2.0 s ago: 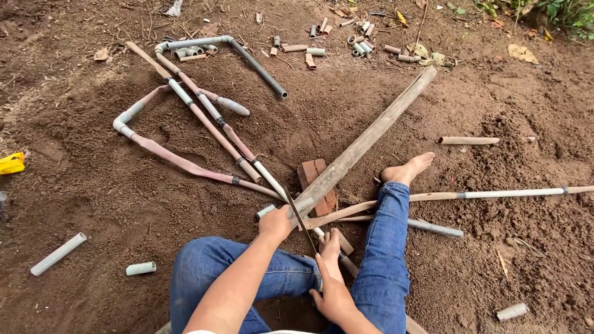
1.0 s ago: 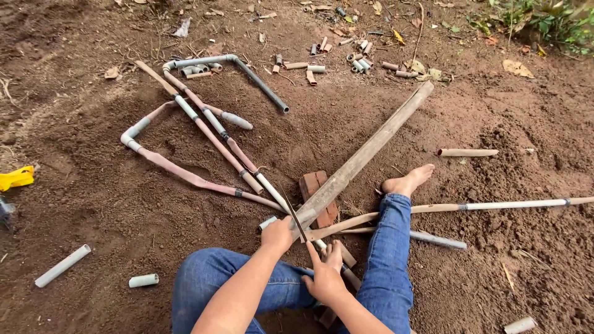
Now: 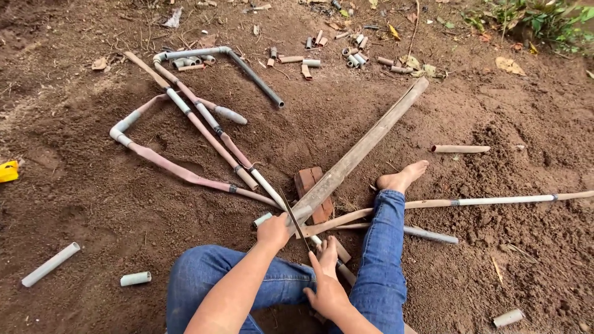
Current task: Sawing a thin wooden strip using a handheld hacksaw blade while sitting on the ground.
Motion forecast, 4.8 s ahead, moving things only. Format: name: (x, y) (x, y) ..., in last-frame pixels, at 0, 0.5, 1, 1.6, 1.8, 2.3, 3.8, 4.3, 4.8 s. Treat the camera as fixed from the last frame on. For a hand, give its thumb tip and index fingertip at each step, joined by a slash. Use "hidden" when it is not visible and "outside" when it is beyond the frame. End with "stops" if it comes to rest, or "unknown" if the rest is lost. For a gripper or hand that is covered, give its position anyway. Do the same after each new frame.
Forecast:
right hand: (308, 292)/(311, 254) (312, 298)/(314, 258) (312, 297)/(315, 258) (307, 293)/(311, 255) (310, 297)/(314, 258) (315, 306)/(317, 265) (301, 285)/(308, 247) (302, 287)/(311, 249) (305, 281)/(309, 244)

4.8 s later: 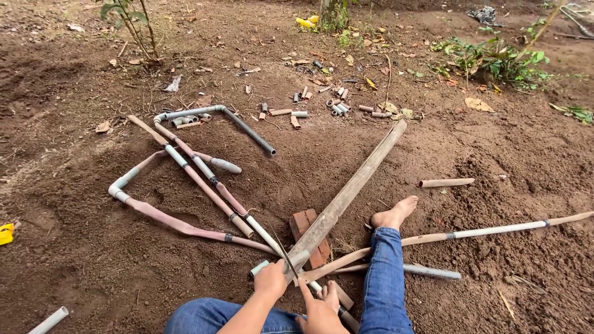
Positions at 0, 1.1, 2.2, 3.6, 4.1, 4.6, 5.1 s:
dark hand saw blade: (289, 260) (293, 262) (293, 262) (295, 264) (293, 261) (295, 266) (312, 282)
short grey pipe piece: (294, 261) (294, 257) (295, 258) (292, 256) (291, 256) (292, 259) (310, 262)
left hand: (281, 275)/(282, 271) (283, 271)/(283, 266) (282, 271)/(282, 266) (285, 268)/(282, 264) (282, 268)/(278, 263) (282, 272)/(279, 266) (295, 274)/(295, 271)
right hand: (302, 323)/(303, 282) (306, 322)/(308, 282) (303, 324)/(307, 284) (307, 327)/(308, 286) (308, 324)/(307, 285) (307, 329)/(309, 289) outside/(319, 295)

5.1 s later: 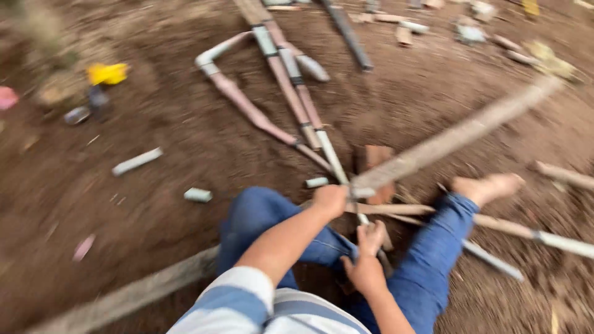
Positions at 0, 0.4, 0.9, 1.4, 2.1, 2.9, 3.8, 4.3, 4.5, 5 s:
dark hand saw blade: (357, 212) (355, 211) (358, 203) (360, 211) (358, 203) (353, 215) (345, 203) (349, 204) (351, 211) (347, 210)
short grey pipe piece: (357, 193) (353, 185) (361, 185) (354, 185) (354, 182) (344, 188) (350, 196) (353, 195) (354, 200) (350, 193)
left hand: (340, 199)/(340, 196) (340, 197)/(338, 194) (344, 192)/(343, 192) (346, 198)/(341, 186) (344, 192)/(339, 179) (340, 200)/(332, 188) (337, 206)/(335, 194) (338, 193)/(333, 194) (339, 189)/(332, 201) (338, 188)/(332, 198)
right hand: (345, 261)/(361, 226) (346, 267)/(366, 234) (354, 266)/(369, 231) (360, 276)/(374, 241) (354, 273)/(368, 239) (360, 272)/(369, 249) (360, 247)/(348, 255) (361, 247)/(350, 250) (362, 257)/(350, 262) (361, 254)/(349, 262)

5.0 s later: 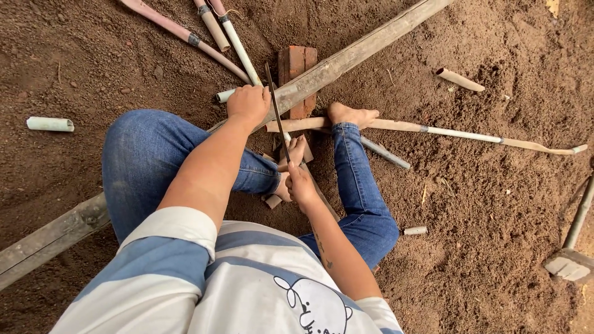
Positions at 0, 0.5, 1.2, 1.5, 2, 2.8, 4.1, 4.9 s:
dark hand saw blade: (278, 114) (277, 111) (278, 115) (278, 119) (277, 118) (267, 96) (256, 90) (260, 104)
short grey pipe piece: (280, 95) (280, 96) (279, 96) (279, 95) (277, 94) (269, 91) (259, 86) (259, 84)
left hand: (267, 88)/(258, 100) (267, 91)/(258, 98) (260, 106)/(262, 99) (259, 104)/(262, 91) (258, 103)/(260, 92) (252, 95)/(252, 90) (242, 94)/(241, 89) (247, 94)/(241, 89)
right hand: (292, 162)/(278, 170) (293, 156)/(280, 167) (292, 162)/(280, 171) (294, 165)/(280, 175) (291, 164)/(277, 176) (283, 136)/(275, 140) (270, 133)/(287, 120) (274, 153)/(261, 169)

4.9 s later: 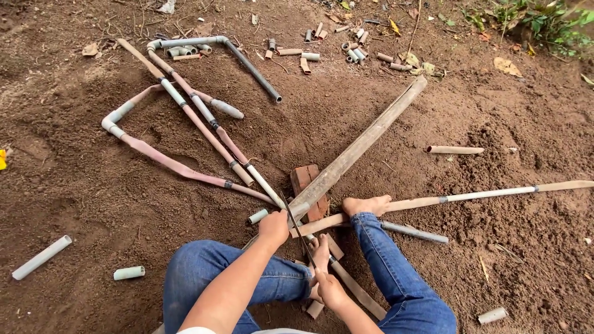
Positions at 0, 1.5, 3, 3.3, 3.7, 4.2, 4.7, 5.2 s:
dark hand saw blade: (297, 228) (295, 223) (302, 235) (300, 230) (302, 234) (303, 243) (306, 241) (301, 234)
right hand: (318, 269)/(310, 288) (311, 251)/(327, 234) (324, 272)/(319, 290) (315, 257)/(331, 236) (319, 264)/(327, 253) (357, 205)/(387, 202) (325, 274)/(321, 294) (321, 269)/(316, 282)

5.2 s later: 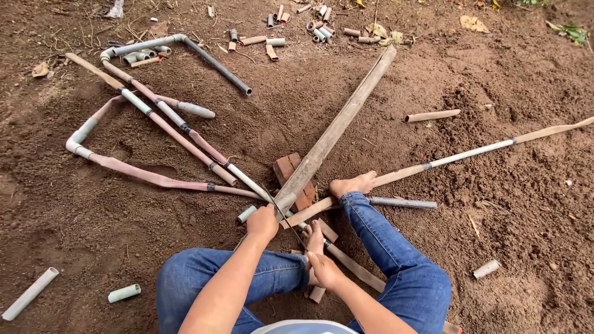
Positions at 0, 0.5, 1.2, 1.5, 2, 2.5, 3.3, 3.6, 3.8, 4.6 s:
dark hand saw blade: (287, 222) (286, 222) (299, 214) (289, 208) (286, 228) (280, 233) (281, 234) (287, 237) (282, 231) (283, 232)
short grey pipe piece: (282, 205) (281, 207) (290, 199) (292, 205) (282, 213) stops
left hand: (272, 217)/(270, 215) (270, 220)/(270, 217) (280, 210)/(280, 210) (281, 217)/(281, 219) (272, 225)/(271, 223) (268, 230)/(266, 224) (265, 228)/(265, 225) (266, 226)/(265, 224) stops
right hand: (310, 253)/(308, 266) (306, 248)/(308, 251) (321, 245)/(318, 267) (311, 235)/(307, 258) (306, 254)/(304, 277) (334, 197)/(361, 190) (305, 266)/(300, 287) (311, 268)/(306, 291) (301, 256)/(306, 246) (305, 258)/(307, 265)

